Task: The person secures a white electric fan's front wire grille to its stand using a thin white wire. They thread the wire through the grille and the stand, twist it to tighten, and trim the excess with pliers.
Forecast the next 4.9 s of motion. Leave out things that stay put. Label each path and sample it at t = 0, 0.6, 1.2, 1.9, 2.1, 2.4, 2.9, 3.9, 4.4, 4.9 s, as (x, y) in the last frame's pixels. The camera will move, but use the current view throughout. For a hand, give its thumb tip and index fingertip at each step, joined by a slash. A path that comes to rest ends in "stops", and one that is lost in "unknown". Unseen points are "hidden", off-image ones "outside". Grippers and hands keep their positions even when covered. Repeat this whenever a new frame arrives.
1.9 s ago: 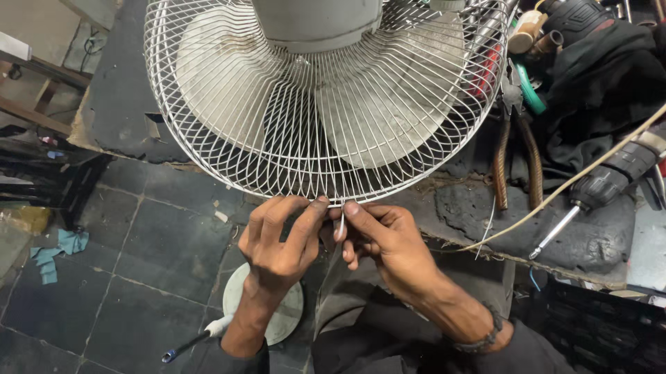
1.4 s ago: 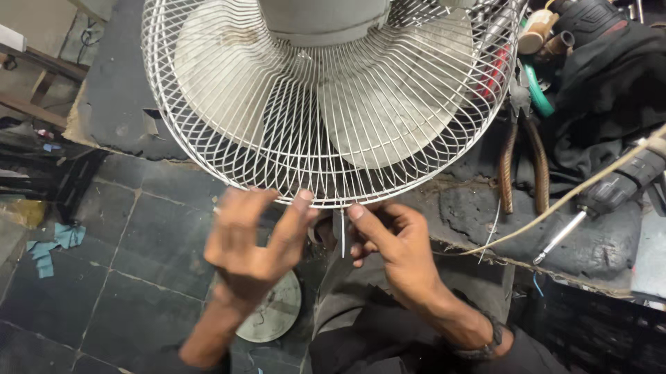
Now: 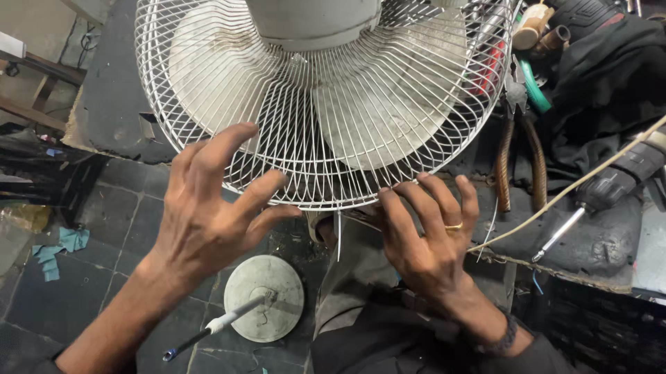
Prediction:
white electric fan with wire grille: (321, 68) (321, 66) (322, 63) (321, 62) (320, 62) (319, 64) (322, 69) (317, 77) (312, 79) (312, 83)
thin white zip tie: (339, 234) (339, 234) (339, 234) (336, 212) (332, 210) (335, 212) (343, 215) (343, 222) (342, 224) (339, 228)
left hand: (298, 215)/(274, 176) (292, 211)/(277, 187) (282, 205)/(273, 195) (295, 207)/(272, 200) (299, 205)/(268, 201) (306, 205)/(270, 205) (313, 210)/(276, 212) (310, 219)/(292, 216) (300, 225)/(284, 212) (306, 225)/(304, 190)
right hand: (386, 202)/(387, 189) (383, 195)/(386, 185) (375, 201)/(383, 190) (340, 216)/(326, 214) (331, 217)/(320, 213) (332, 221)/(320, 219) (341, 228)/(334, 232) (341, 234)/(333, 239) (342, 237)/(334, 240) (338, 242)/(332, 247)

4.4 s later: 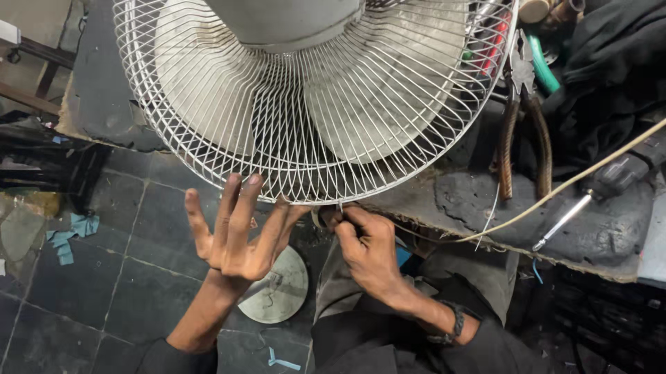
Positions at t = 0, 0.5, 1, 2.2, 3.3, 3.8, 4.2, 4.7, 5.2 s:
white electric fan with wire grille: (310, 60) (308, 63) (310, 65) (307, 67) (305, 71) (295, 62) (291, 52) stops
thin white zip tie: (341, 209) (339, 212) (339, 212) (342, 212) (338, 221) (339, 237) (339, 237) (339, 237) (333, 236)
left hand: (301, 210)/(284, 197) (306, 209)/(301, 175) (314, 213)/(337, 138) (326, 211)/(337, 143) (319, 209)/(337, 154) (317, 212)/(338, 137) (322, 207)/(327, 174) (326, 197)/(328, 198) (322, 203)/(328, 201)
right hand: (342, 222)/(335, 225) (339, 227)/(332, 231) (338, 228)/(332, 232) (342, 225)/(339, 231) (336, 249)/(332, 258) (372, 269)/(357, 269) (494, 234)/(470, 219) (504, 221)/(480, 210) (341, 229)/(325, 224)

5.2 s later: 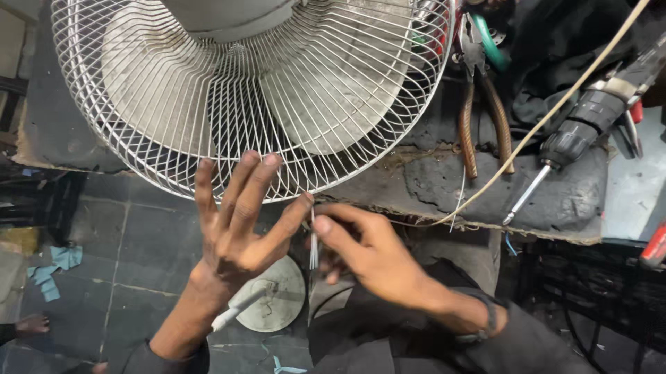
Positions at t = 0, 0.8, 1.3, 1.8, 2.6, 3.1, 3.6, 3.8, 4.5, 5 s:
white electric fan with wire grille: (250, 52) (254, 59) (259, 65) (260, 66) (248, 50) stops
thin white zip tie: (313, 231) (316, 209) (320, 215) (317, 220) (318, 244) (323, 238) (319, 233) (317, 232) (325, 222) (341, 217)
green-handled cutting pliers: (490, 45) (490, 45) (490, 45) (490, 45) (490, 45) (486, 32) outside outside hidden hidden
black cloth: (560, 52) (560, 52) (560, 52) (560, 52) (560, 52) (605, 7) (606, 57) (611, 70) (576, 84) (576, 84)
left hand: (302, 201)/(307, 198) (316, 197)/(310, 136) (315, 197)/(309, 147) (313, 201)/(304, 147) (307, 213)/(317, 212) (308, 222)/(321, 217) (308, 225)/(322, 216) (307, 226)/(321, 214) (311, 206)/(324, 201) (333, 193)/(342, 188)
right hand: (324, 225)/(308, 222) (325, 220)/(309, 226) (327, 231)/(314, 238) (321, 233)/(304, 239) (576, 68)/(558, 52) (482, 63)/(516, 42) outside/(589, 6) outside/(624, 25) unknown

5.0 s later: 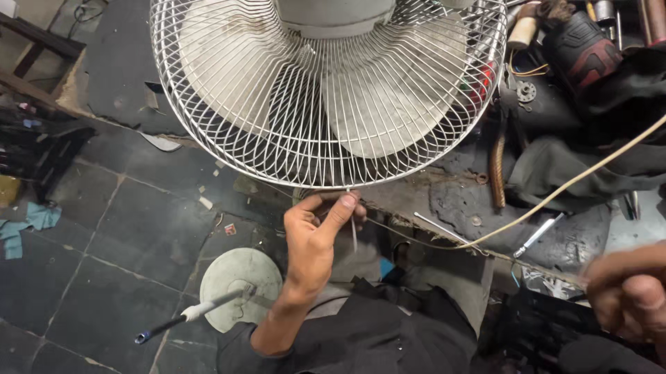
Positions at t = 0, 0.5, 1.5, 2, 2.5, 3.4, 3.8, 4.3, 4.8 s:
thin white zip tie: (353, 223) (346, 223) (346, 204) (346, 204) (346, 202) (347, 192) stops
green-handled cutting pliers: hidden (660, 213) (390, 235) (386, 227) (381, 224) (378, 227) (509, 202) (508, 166) (497, 131)
left hand: (351, 198)/(358, 196) (352, 200)/(358, 194) (343, 216)/(344, 215) (345, 217)/(345, 217) (345, 217)/(344, 214) (340, 217)/(342, 216) (299, 215)/(304, 205) (146, 136)/(142, 113) (134, 93)/(132, 55)
right hand: outside/(641, 252) outside/(663, 238) (374, 251)/(391, 257) (371, 245)/(399, 235) (395, 248)/(369, 194) (369, 245)/(360, 213) (496, 225)/(496, 168) (509, 186)/(452, 175) (482, 216)/(466, 176)

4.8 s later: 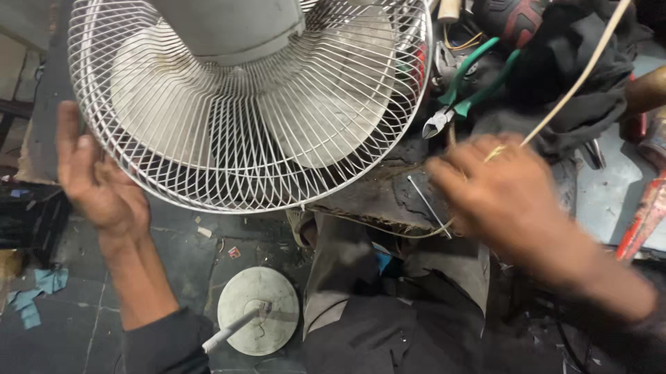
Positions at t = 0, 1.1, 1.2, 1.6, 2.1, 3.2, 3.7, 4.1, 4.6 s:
white electric fan with wire grille: (250, 75) (247, 128) (246, 130) (257, 120) (254, 126) (263, 112) (271, 106) (270, 102) (266, 108)
thin white zip tie: (429, 206) (401, 193) (398, 191) (398, 186) (378, 203) hidden hidden hidden hidden
left hand: (87, 148)/(77, 111) (185, 244)/(157, 218) (208, 255)/(172, 233) (252, 262)/(223, 239) (233, 249)/(200, 229) (242, 230)/(220, 221) (265, 225)/(237, 224) (280, 223)/(246, 220) (276, 226)/(239, 222)
right hand: (455, 196)/(430, 160) (404, 198)/(411, 190) (406, 195)/(414, 183) (408, 187)/(411, 176) (394, 213)/(377, 202) (305, 229)/(324, 203) (330, 216)/(352, 188) (366, 211)/(376, 188) (446, 365)/(442, 362)

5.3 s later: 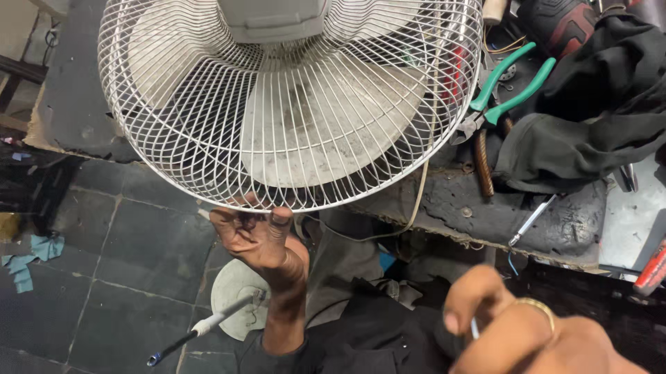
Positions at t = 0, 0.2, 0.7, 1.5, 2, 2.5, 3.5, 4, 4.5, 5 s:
thin white zip tie: (475, 328) (452, 324) (388, 311) (296, 194) (303, 228) (295, 204) (290, 227) (287, 225) (290, 226) (315, 203)
left hand: (285, 206)/(248, 202) (285, 209)/(244, 201) (285, 203)/(251, 200) (292, 205)/(259, 192) (292, 204)/(256, 191) (290, 202)/(257, 189) (289, 203)/(255, 196) (293, 226)/(262, 201) (309, 222)/(314, 212) (305, 215)/(311, 203)
right hand: (496, 368)/outside (465, 351)/(511, 371) (387, 317)/(394, 288) (300, 218)/(306, 201) (312, 222)/(301, 206) (309, 214)/(300, 187) (307, 225)/(300, 203) (303, 231)/(302, 202) (301, 230)/(303, 206) (313, 216)/(313, 196)

